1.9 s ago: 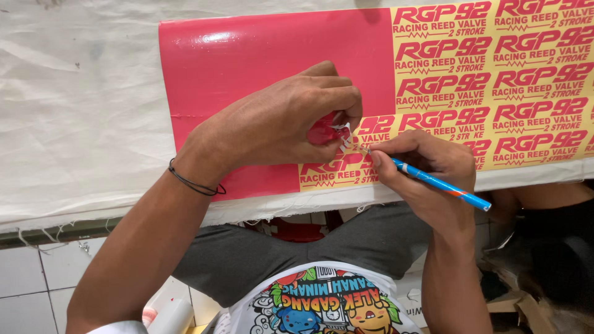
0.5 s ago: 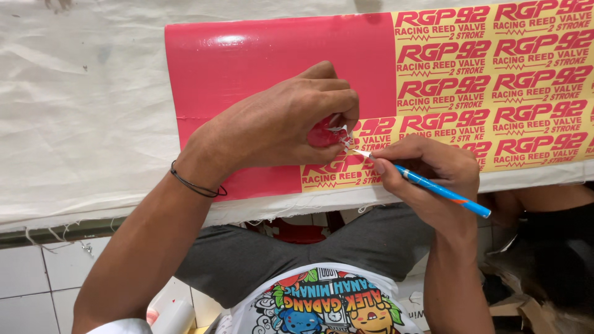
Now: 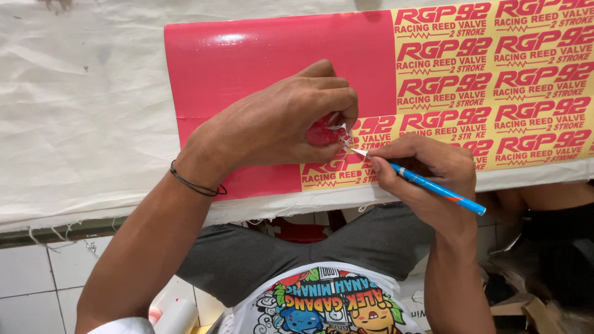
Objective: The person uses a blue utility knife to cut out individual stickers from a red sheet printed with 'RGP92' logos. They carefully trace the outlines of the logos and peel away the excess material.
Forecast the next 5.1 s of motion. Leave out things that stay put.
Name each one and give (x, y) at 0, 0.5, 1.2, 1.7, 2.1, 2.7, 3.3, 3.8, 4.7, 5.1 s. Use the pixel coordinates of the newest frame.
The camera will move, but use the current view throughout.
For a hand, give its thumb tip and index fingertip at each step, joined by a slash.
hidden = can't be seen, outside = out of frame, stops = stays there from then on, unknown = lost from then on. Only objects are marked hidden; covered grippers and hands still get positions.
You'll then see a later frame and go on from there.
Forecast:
blue utility knife: (419, 181) (420, 181) (422, 181) (413, 175) (408, 174) (426, 184) (407, 203) (421, 200) (395, 196) (395, 191)
left hand: (344, 142)/(344, 131) (330, 138)/(339, 130) (330, 139)/(336, 127) (331, 139)/(334, 127) (329, 143)/(333, 128) (329, 147)/(332, 131) (331, 149)/(333, 134) (332, 148)/(333, 133) (334, 150)/(337, 137) (334, 153)/(330, 134)
right hand: (373, 158)/(374, 156) (373, 157)/(375, 159) (374, 155)/(377, 159) (367, 156)/(370, 150) (364, 156)/(371, 148) (389, 166)/(382, 158) (368, 175)/(375, 172) (386, 168)/(396, 167) (366, 174)/(362, 157) (363, 173)/(362, 148)

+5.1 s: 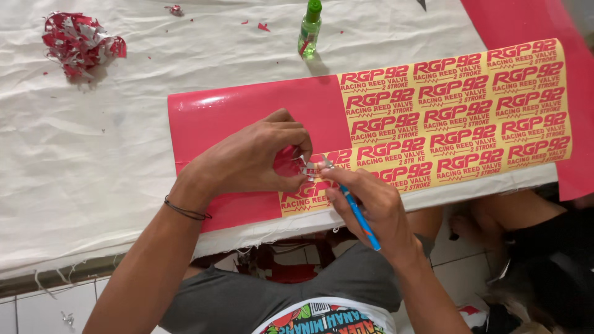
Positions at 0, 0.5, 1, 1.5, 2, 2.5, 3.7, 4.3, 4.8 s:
blue utility knife: (353, 204) (353, 205) (350, 206) (379, 206) (369, 192) (363, 200) (361, 189) stops
peeled strip of red and white vinyl: (301, 165) (301, 167) (301, 167) (302, 166) (299, 167) (295, 166) (292, 162) (290, 165) (288, 175)
left hand: (304, 180)/(299, 165) (301, 179)/(303, 165) (301, 179)/(303, 164) (297, 177)/(302, 164) (296, 176)/(299, 164) (287, 173)/(296, 164) (298, 166)/(298, 164) (304, 168)/(291, 169) (301, 159)/(287, 171)
right hand: (327, 192)/(323, 173) (332, 185)/(325, 173) (330, 185)/(323, 171) (358, 180)/(353, 164) (335, 170)/(329, 174) (332, 176)/(324, 178) (329, 171)/(327, 168) (329, 171)/(327, 172) (326, 175)/(324, 170)

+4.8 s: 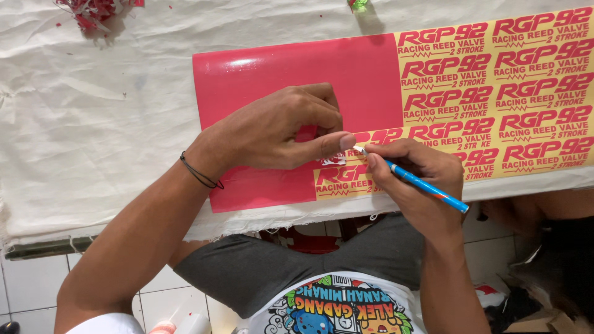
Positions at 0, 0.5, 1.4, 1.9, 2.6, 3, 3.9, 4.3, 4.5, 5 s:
blue utility knife: (409, 177) (408, 179) (407, 183) (411, 182) (410, 185) (405, 185) (400, 184) stops
peeled strip of red and white vinyl: (332, 159) (329, 162) (326, 165) (325, 164) (322, 164) (319, 166) (310, 165) (305, 161) (303, 162) (299, 159)
left hand: (354, 142)/(329, 151) (354, 144)/(325, 155) (353, 147)/(310, 155) (354, 145)/(300, 152) (355, 146)/(295, 150) (352, 150)/(291, 152) (349, 151)/(279, 143) (344, 142)/(274, 142) (344, 144)/(274, 146) (340, 139)/(270, 139)
right hand: (371, 157)/(368, 150) (369, 163)/(366, 152) (366, 166)/(364, 164) (370, 165)/(370, 163) (366, 168)/(366, 165) (363, 169)/(361, 163) (361, 170)/(363, 162) (363, 172)/(364, 165) (363, 172)/(364, 167) (359, 173)/(361, 162)

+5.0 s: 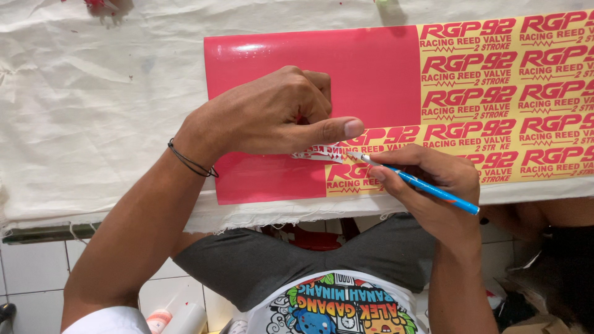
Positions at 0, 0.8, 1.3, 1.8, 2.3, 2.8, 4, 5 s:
blue utility knife: (414, 181) (410, 180) (407, 180) (402, 180) (407, 182) (384, 201) (374, 193) (370, 190)
peeled strip of red and white vinyl: (316, 152) (311, 151) (306, 148) (302, 147) (301, 147) (299, 146) (290, 147) (284, 139)
left hand: (361, 132)/(285, 129) (357, 129)/(282, 127) (348, 124)/(285, 143) (342, 119)/(266, 121) (341, 121)/(268, 133) (340, 118)/(262, 118) (338, 109)/(259, 105) (324, 80)/(266, 122)
right hand: (373, 170)/(376, 159) (376, 168)/(375, 159) (372, 171)/(371, 160) (375, 173)/(369, 160) (379, 170)/(373, 161) (356, 192)/(340, 167) (357, 190)/(349, 160) (351, 188)/(347, 150)

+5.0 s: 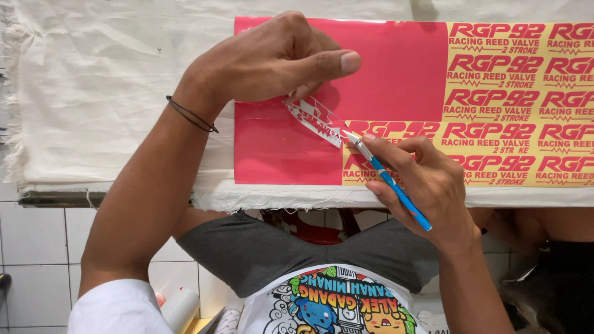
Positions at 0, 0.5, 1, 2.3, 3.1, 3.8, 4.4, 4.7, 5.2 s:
blue utility knife: (388, 180) (390, 179) (388, 185) (392, 177) (396, 185) (400, 186) (396, 181) (397, 183) (503, 147)
peeled strip of red and white vinyl: (313, 120) (326, 98) (338, 36) outside hidden hidden hidden hidden hidden
left hand: (361, 63)/(295, 102) (358, 52)/(310, 61) outside/(315, 1) outside outside outside outside outside outside
right hand: (369, 177)/(369, 139) (372, 177)/(373, 138) (370, 181)/(372, 138) (377, 172)/(370, 135) (377, 177)/(372, 139) (381, 179)/(373, 141) (380, 176)/(375, 140) (378, 177)/(373, 141) (511, 133)/(488, 93)

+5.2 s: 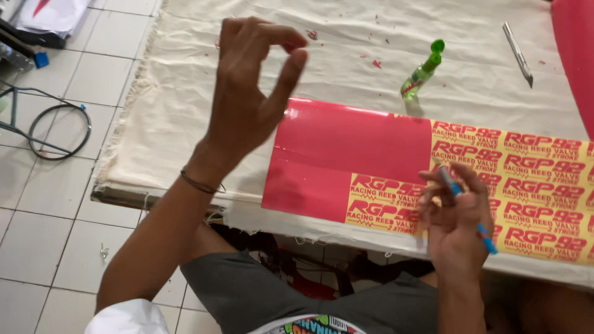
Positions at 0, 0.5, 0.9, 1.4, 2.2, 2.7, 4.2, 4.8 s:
blue utility knife: (465, 206) (580, 250) outside (588, 229) (512, 70) (446, 79) (403, 208) (427, 205)
small green flip-top bottle: (420, 74) (420, 74) (420, 74) (420, 74) (468, 43) (420, 70) stops
left hand: (304, 54)/(302, 48) (468, 165)/(479, 130) (481, 159)/(490, 138) (391, 83)/(383, 97) (365, 90)/(359, 108) (360, 102)/(362, 98) (354, 103)/(358, 102) (362, 99)/(362, 103)
right hand: (468, 195)/(454, 168) outside/(591, 220) outside outside/(549, 192) (484, 31)/(519, 22) (410, 63)/(436, 47) (386, 189)/(371, 162) (417, 194)/(409, 158)

